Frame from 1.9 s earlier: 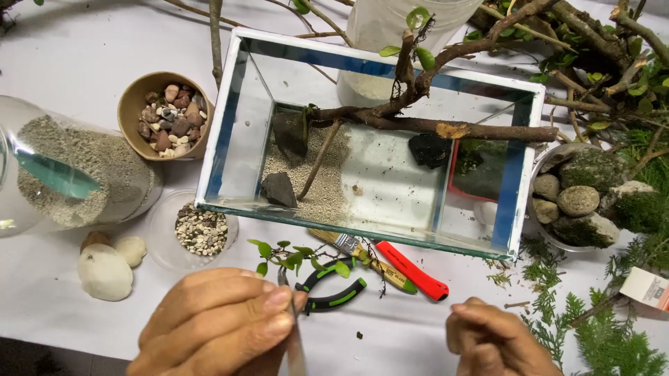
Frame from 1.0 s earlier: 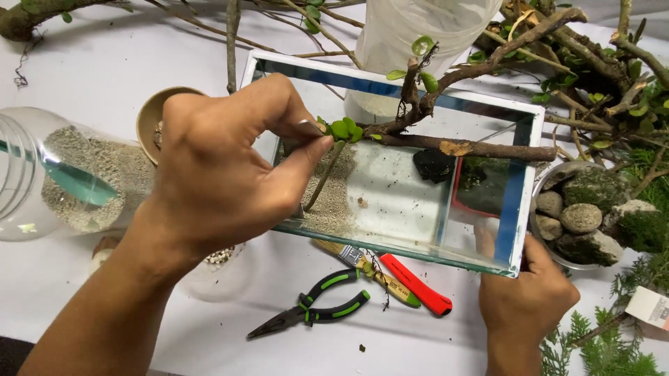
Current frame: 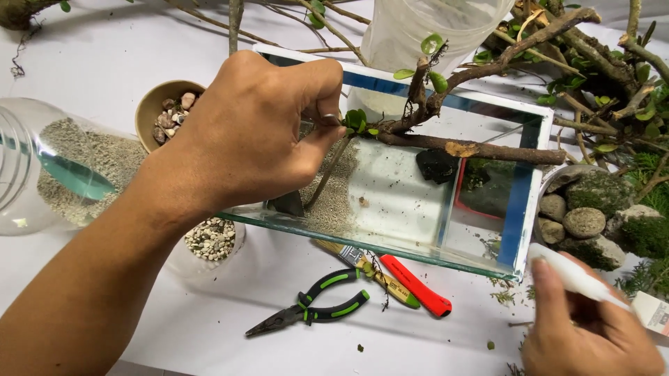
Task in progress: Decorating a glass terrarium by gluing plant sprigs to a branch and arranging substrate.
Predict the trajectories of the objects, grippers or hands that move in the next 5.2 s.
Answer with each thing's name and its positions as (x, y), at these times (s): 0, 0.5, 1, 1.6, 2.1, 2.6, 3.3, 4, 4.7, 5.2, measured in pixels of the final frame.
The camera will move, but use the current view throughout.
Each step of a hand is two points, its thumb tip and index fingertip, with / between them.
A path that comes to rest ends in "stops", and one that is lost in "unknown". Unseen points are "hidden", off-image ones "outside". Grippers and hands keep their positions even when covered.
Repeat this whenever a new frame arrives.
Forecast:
metal tweezers: (331, 118) (333, 119) (334, 116) (335, 119) (335, 118) (336, 118) (336, 116) (337, 114) (333, 99) (335, 98)
small white glue bottle: (574, 277) (567, 241) (388, 185) (380, 169) (374, 164) (373, 159) stops
left hand: (326, 130)/(324, 120) (323, 124)/(326, 117) (327, 120)/(327, 114) (327, 125)/(330, 111) (326, 124)/(329, 110) (326, 121)/(327, 109) (326, 121)/(328, 108) (325, 120)/(327, 106) (320, 114)/(321, 100) (320, 115)/(320, 98)
right hand: (536, 252)/(564, 258) (526, 225)/(523, 203) (383, 198)/(420, 218) (375, 171)/(399, 176) (373, 168)/(391, 176) (372, 159)/(399, 185) (368, 159)/(393, 172) (368, 158)/(390, 170) (369, 155)/(400, 178) (369, 155)/(399, 179)

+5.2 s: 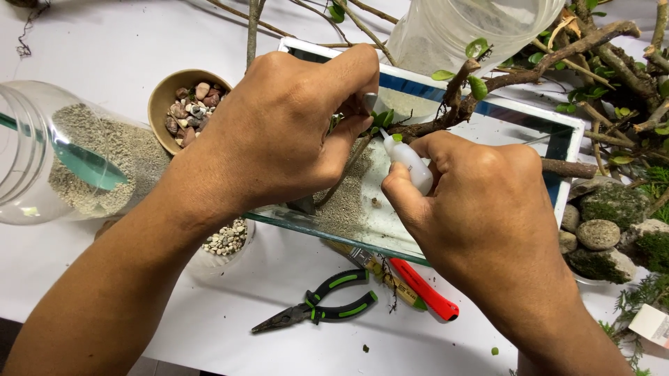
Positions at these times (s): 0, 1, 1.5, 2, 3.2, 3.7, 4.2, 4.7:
small white glue bottle: (410, 165) (409, 166) (410, 166) (409, 165) (642, 315) (607, 313) (595, 304) (584, 292)
right hand: (396, 160)/(425, 186) (396, 161)/(422, 181) (397, 163)/(423, 183) (395, 161)/(421, 179) (653, 334)/(604, 314) (617, 331)/(632, 312) (603, 312)/(618, 306) (592, 296)/(605, 294)

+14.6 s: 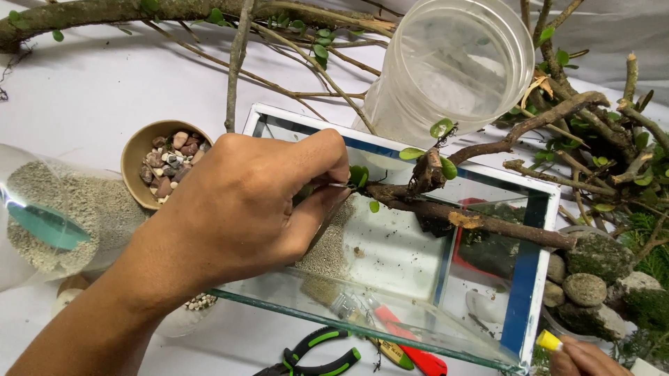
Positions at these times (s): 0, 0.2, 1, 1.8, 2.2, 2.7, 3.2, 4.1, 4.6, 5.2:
small white glue bottle: hidden (568, 350) (485, 308) stops
left hand: (326, 192)/(329, 184) (327, 190)/(329, 183) (325, 189)/(327, 182) (325, 193)/(326, 184) (324, 193)/(318, 192) (320, 195)/(317, 189) (327, 194)/(330, 187) stops
right hand: (551, 356)/(557, 343) (563, 362)/(565, 337) (524, 343)/(529, 326) (524, 337)/(511, 318) (524, 339)/(509, 321) (506, 350)/(511, 320) (494, 336)/(505, 304) (525, 339)/(550, 298) (552, 344)/(549, 310) (410, 363)/(387, 311)

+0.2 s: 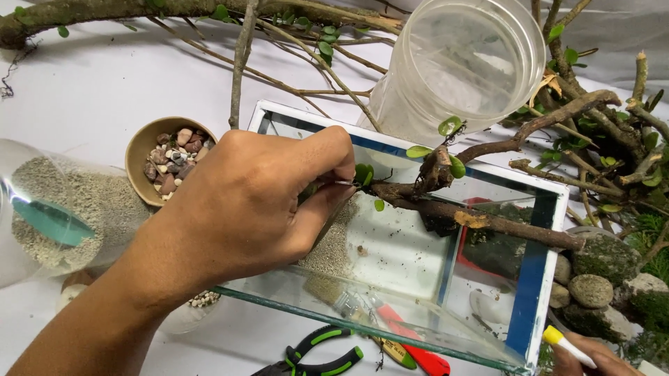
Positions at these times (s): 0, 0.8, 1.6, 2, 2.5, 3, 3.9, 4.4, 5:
small white glue bottle: (572, 351) (488, 308) stops
left hand: (330, 187)/(332, 181) (328, 187)/(331, 179) (329, 190)/(329, 182) (327, 191)/(321, 189) (323, 193)/(321, 186) (330, 192)/(333, 184) stops
right hand: (566, 362)/(568, 337) (527, 343)/(532, 326) (527, 337)/(514, 318) (527, 339)/(512, 320) (509, 350)/(514, 320) (497, 336)/(508, 304) (528, 339)/(554, 298) (555, 344)/(552, 310) (412, 362)/(390, 310)

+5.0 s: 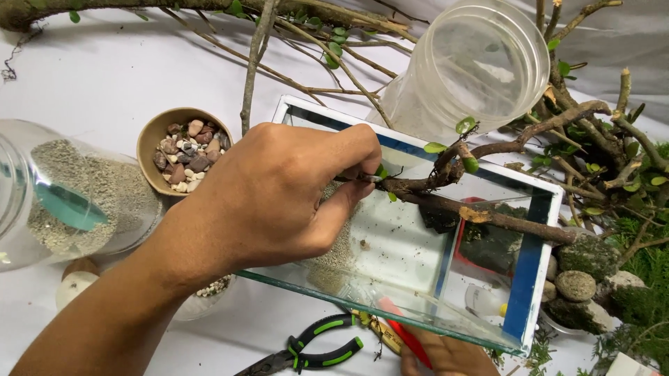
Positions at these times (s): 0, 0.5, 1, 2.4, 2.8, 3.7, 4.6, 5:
metal tweezers: (362, 178) (362, 175) (360, 177) (358, 179) (358, 179) (358, 173) (380, 181) hidden
small leafy sprig: (382, 173) (382, 172) (379, 174) (373, 175) (375, 173) (375, 173) (391, 183) hidden
red utility knife: (407, 334) (424, 346) hidden (424, 237) (425, 236) (428, 233) (426, 237) (432, 241)
left hand: (350, 185)/(358, 178) (352, 182)/(356, 176) (347, 184)/(355, 178) (347, 184)/(351, 177) (347, 184)/(352, 175) (342, 178)/(352, 171) (351, 173)/(370, 178) (363, 178)/(388, 192)
right hand: (409, 352)/(390, 302) (432, 374)/(422, 331) (551, 374)/(545, 350) (425, 244)/(444, 254) (429, 241)/(447, 264) (433, 241)/(459, 281) (429, 241)/(452, 275) (426, 243)/(449, 272)

